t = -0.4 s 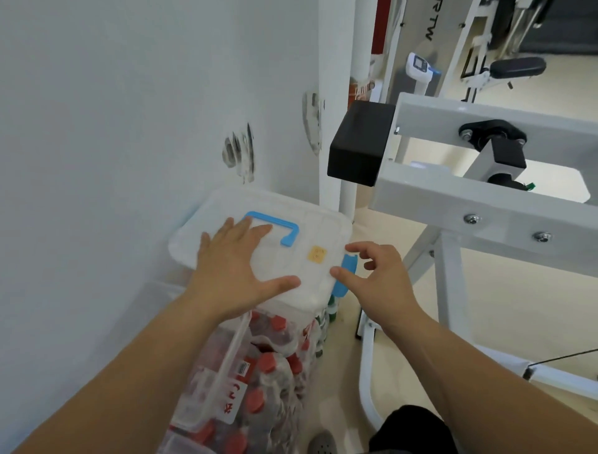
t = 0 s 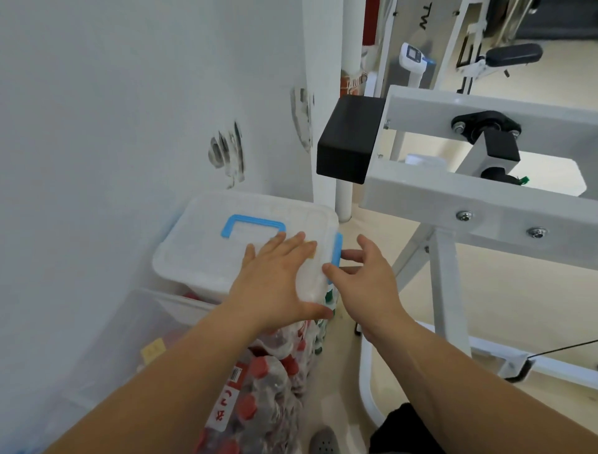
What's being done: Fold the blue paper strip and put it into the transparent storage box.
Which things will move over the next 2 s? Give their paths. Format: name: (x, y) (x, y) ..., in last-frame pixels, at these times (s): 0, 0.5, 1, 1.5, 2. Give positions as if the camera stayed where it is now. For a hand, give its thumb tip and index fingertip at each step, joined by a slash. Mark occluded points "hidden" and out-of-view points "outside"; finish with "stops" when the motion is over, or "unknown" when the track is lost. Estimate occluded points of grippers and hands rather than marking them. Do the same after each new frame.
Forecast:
translucent storage box with blue handle and latches: (248, 248) (250, 245) (248, 248) (261, 247) (262, 247)
left hand: (335, 309)/(315, 237) (342, 306)/(315, 230) (185, 237)/(173, 220) (198, 240)/(168, 220) (180, 238)/(167, 207)
right hand: (326, 260)/(352, 232) (318, 255)/(329, 230) (222, 240)/(216, 211) (219, 255)/(211, 229) (212, 255)/(210, 226)

